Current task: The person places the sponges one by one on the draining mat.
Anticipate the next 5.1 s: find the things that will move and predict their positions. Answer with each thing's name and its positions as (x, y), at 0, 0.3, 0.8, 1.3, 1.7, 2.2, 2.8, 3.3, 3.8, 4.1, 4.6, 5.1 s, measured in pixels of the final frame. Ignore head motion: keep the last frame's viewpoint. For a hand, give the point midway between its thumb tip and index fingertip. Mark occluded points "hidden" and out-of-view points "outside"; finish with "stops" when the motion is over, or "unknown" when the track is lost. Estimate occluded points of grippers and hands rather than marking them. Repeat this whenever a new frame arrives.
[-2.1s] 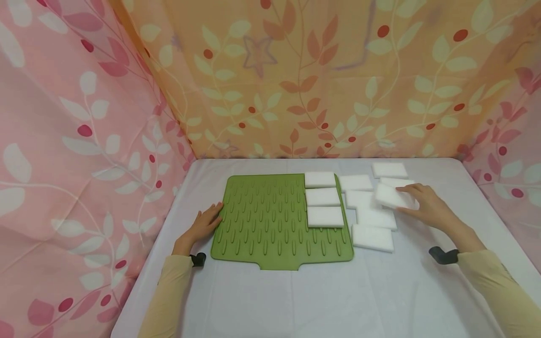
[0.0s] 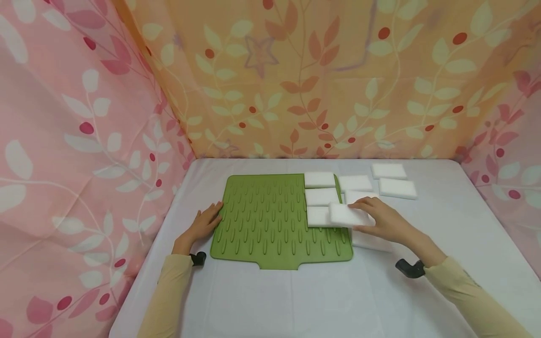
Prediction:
white sponge: (349, 216) (343, 220) (333, 236) (330, 240) stops
right hand: (353, 219) (346, 225) (335, 239) (332, 243) (330, 243) (332, 242) (341, 232) (350, 222) (359, 214) (366, 208) (379, 201) (387, 195)

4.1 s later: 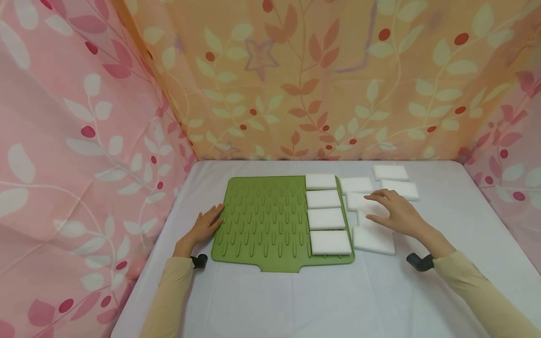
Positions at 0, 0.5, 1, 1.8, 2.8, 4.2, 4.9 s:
white sponge: (400, 189) (400, 189) (400, 189) (400, 189) (399, 189) (383, 181) (370, 178)
right hand: (368, 210) (380, 203) (389, 197) (397, 193) (404, 191) (389, 183) (374, 180)

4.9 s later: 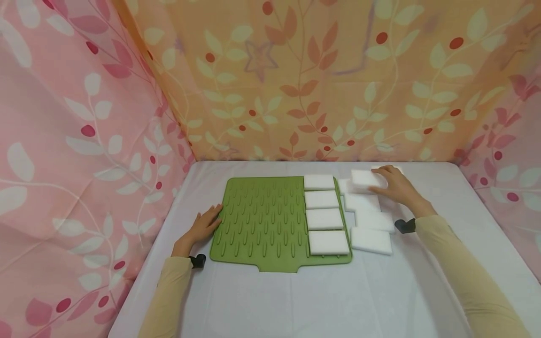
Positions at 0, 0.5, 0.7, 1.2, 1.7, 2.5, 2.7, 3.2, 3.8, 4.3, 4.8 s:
white sponge: (368, 178) (359, 175) (355, 174) (342, 173) (327, 175) (298, 178) (295, 179) (289, 181) (285, 184) stops
right hand: (372, 180) (363, 177) (358, 176) (345, 175) (329, 176) (300, 179) (296, 180) (288, 181) (285, 184) (284, 181) (295, 172)

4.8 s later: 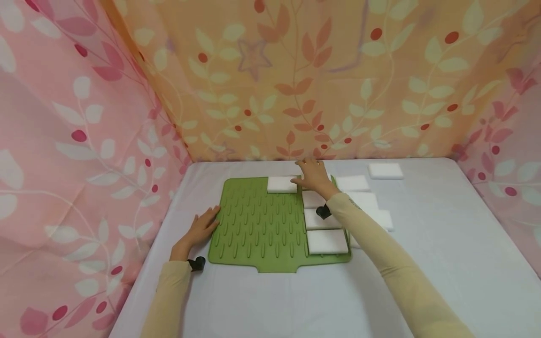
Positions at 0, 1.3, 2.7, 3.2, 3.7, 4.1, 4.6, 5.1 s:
white sponge: (386, 171) (386, 171) (386, 171) (386, 171) (383, 169) (382, 168) (372, 164) (357, 165)
right hand: (293, 172) (333, 166) (374, 169) (381, 170) (383, 170) (383, 167) (373, 164) (357, 166)

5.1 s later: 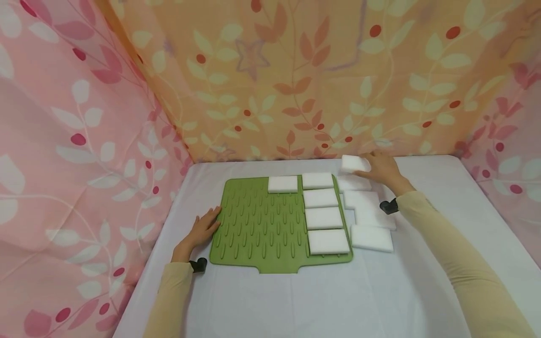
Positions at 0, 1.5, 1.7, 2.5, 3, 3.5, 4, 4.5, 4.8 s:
white sponge: (358, 164) (311, 179) (303, 182) (285, 196) (283, 200) stops
right hand: (358, 165) (310, 180) (302, 183) (283, 197) (281, 201) (287, 194) (298, 186) (309, 182) (318, 181)

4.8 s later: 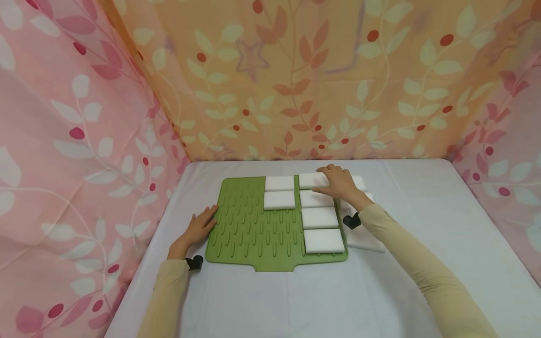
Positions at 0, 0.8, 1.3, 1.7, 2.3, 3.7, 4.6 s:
white sponge: (350, 182) (350, 182) (350, 182) (349, 183) (349, 178) (330, 178) (308, 192)
right hand: (315, 181) (339, 181) (347, 182) (348, 183) (351, 178) (330, 179) (306, 192)

